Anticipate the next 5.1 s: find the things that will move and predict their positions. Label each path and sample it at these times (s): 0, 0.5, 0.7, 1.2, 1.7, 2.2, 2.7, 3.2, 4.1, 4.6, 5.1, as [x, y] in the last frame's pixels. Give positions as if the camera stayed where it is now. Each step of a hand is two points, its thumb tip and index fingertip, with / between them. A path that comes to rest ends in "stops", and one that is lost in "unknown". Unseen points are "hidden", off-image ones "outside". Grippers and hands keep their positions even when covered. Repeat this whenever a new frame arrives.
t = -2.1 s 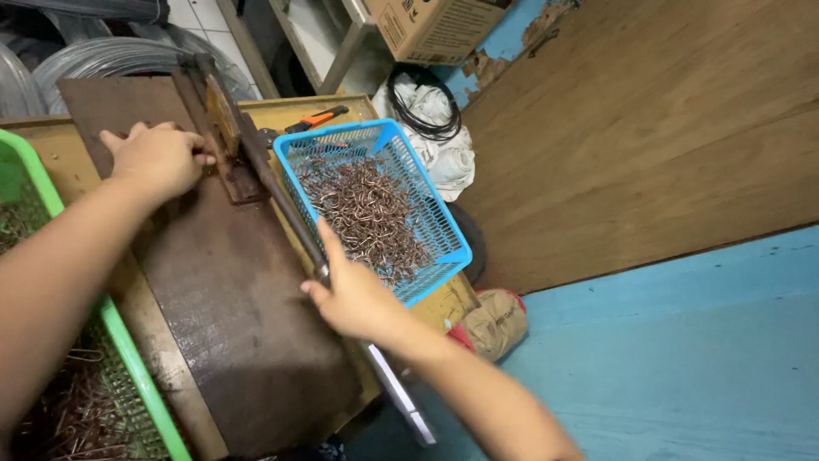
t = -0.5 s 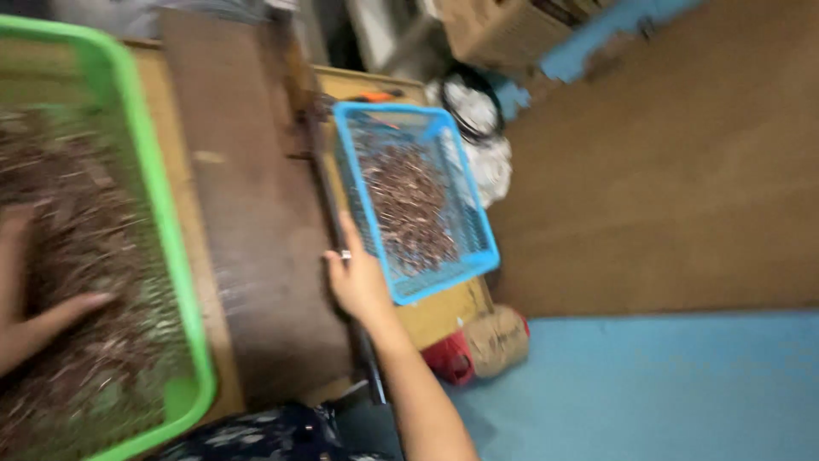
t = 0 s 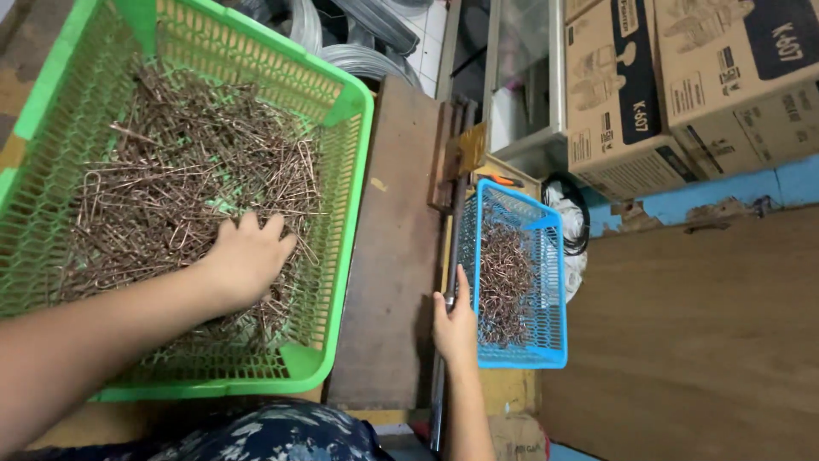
small bunch of copper wire hooks: hidden [268, 218] [270, 202] [271, 204] [275, 198] [271, 199] [268, 193] [254, 202] [269, 201] [278, 201] [261, 188]
left hand: [263, 291]/[285, 243] [260, 248]/[285, 224] [265, 225]/[288, 187] [273, 217]/[296, 191] [278, 195]/[301, 199] [276, 183]/[296, 214] [271, 185]/[283, 188] [257, 192]/[260, 171] [276, 262]/[282, 248] [276, 206]/[282, 200] [271, 187]/[269, 184]

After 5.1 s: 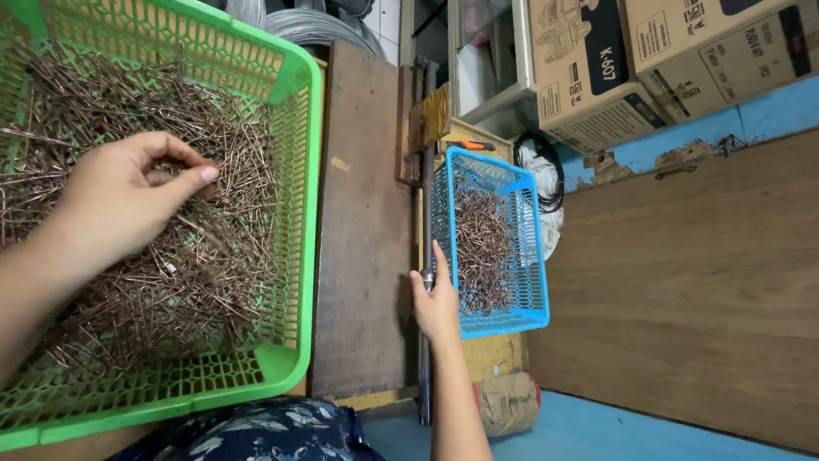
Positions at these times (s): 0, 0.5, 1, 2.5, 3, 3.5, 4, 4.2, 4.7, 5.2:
metal cutter lever: [429, 259] [428, 259] [429, 258] [475, 255] [476, 251] [467, 250] [459, 251] [444, 248] [445, 246] [437, 248]
small bunch of copper wire hooks: [202, 179] [213, 185] [222, 190] [384, 137] [395, 139] [396, 138] [408, 148] [418, 146] stops
left hand: [213, 177]/[211, 174] [218, 215]/[216, 166] [218, 191]/[218, 176] [367, 132]/[367, 129] [385, 139]/[387, 139] [390, 137]/[386, 132] [401, 151]/[396, 144] [403, 152]/[396, 146] [400, 144]/[396, 138] [402, 143]/[400, 138]
right hand: [415, 274]/[434, 242] [415, 274]/[434, 242] [415, 274]/[434, 242] [467, 278]/[478, 224] [469, 277]/[480, 224] [458, 276]/[472, 225] [448, 277]/[463, 227] [432, 282]/[450, 234] [431, 281]/[451, 234] [424, 283]/[443, 236]

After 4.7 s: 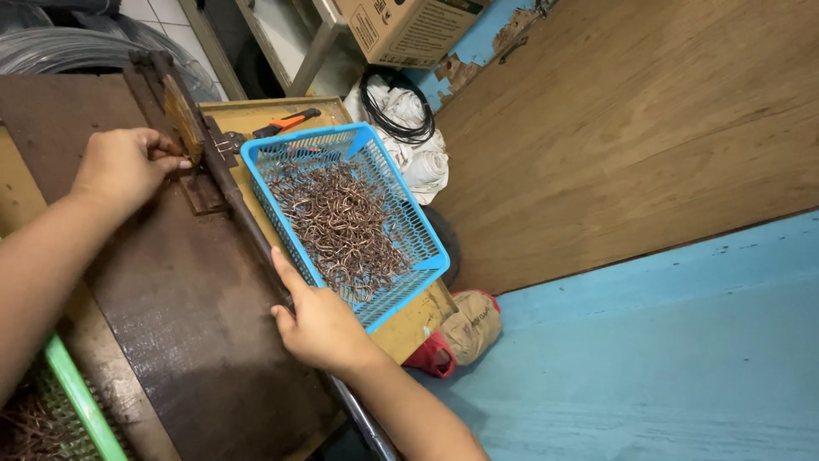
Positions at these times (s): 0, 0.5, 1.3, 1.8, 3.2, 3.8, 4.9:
metal cutter lever: [274, 266] [270, 270] [271, 268] [269, 264] [274, 270] [282, 287] [280, 288]
small bunch of copper wire hooks: [207, 152] [207, 154] [196, 159] [196, 159] [196, 159] hidden [135, 279]
left hand: [186, 164]/[177, 159] [187, 163]/[182, 158] [335, 261]/[330, 214] [338, 262]/[342, 217] [327, 260]/[329, 227] [164, 156]/[152, 156] [108, 281]/[89, 291]
right hand: [276, 312]/[275, 248] [274, 314]/[273, 252] [276, 312]/[288, 286] [273, 311]/[289, 286] [281, 308]/[291, 296] [264, 315]/[294, 259] [274, 320]/[282, 263]

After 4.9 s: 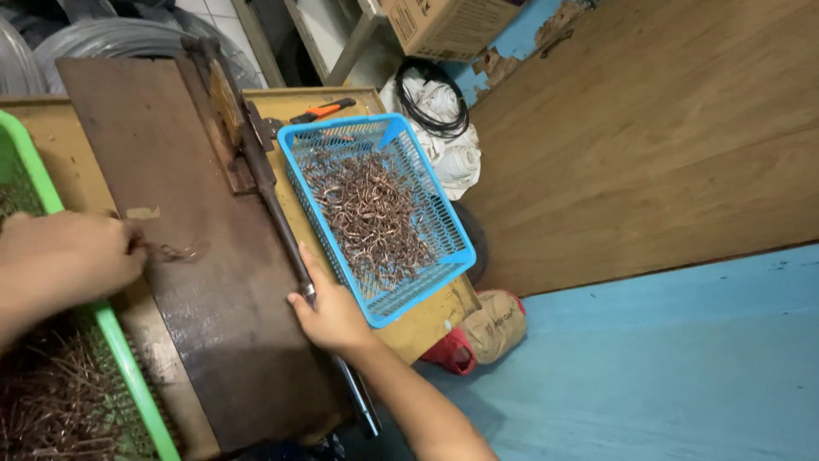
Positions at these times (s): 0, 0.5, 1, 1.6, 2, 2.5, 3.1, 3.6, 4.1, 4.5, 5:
small bunch of copper wire hooks: hidden hidden hidden hidden outside outside outside outside outside outside [32, 325]

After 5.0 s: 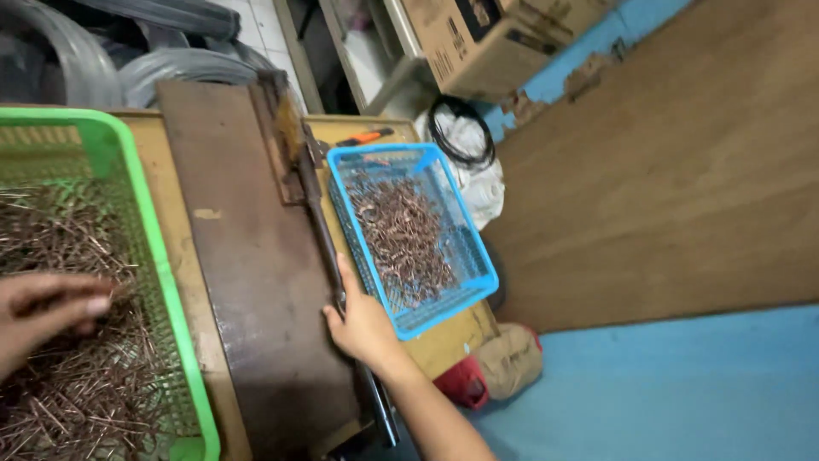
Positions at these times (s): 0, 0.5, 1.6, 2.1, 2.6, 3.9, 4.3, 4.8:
metal cutter lever: [335, 279] [372, 259] [364, 258] [355, 263] [335, 267] [336, 276] [336, 272] [336, 270]
small bunch of copper wire hooks: [115, 295] [252, 160] [267, 151] [281, 151] [294, 150] stops
left hand: [103, 306]/[113, 281] [238, 166]/[236, 163] [257, 155]/[254, 152] [271, 154]/[268, 152] [271, 154]/[266, 150] [394, 262]/[388, 224] [396, 266]/[399, 227] [392, 265]/[400, 228]
right hand: [327, 310]/[344, 254] [365, 282]/[365, 220] [359, 284]/[360, 225] [351, 296]/[350, 235] [333, 307]/[337, 251] [327, 313]/[345, 296] [328, 308]/[340, 294] [336, 305]/[344, 290]

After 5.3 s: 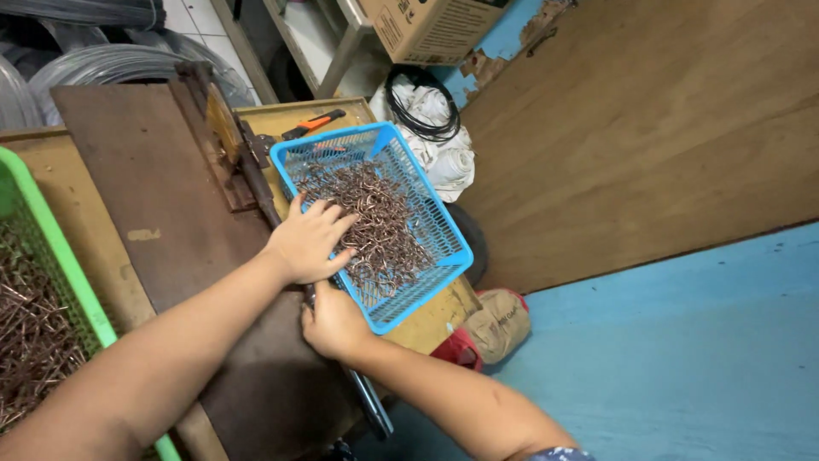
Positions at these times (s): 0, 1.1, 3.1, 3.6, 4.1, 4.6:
left hand: [353, 255]/[355, 219] [207, 154]/[203, 151] [62, 438]/outside [37, 441]/outside [2, 429]/outside outside
right hand: [307, 303]/[314, 292] [298, 310]/[305, 253] stops

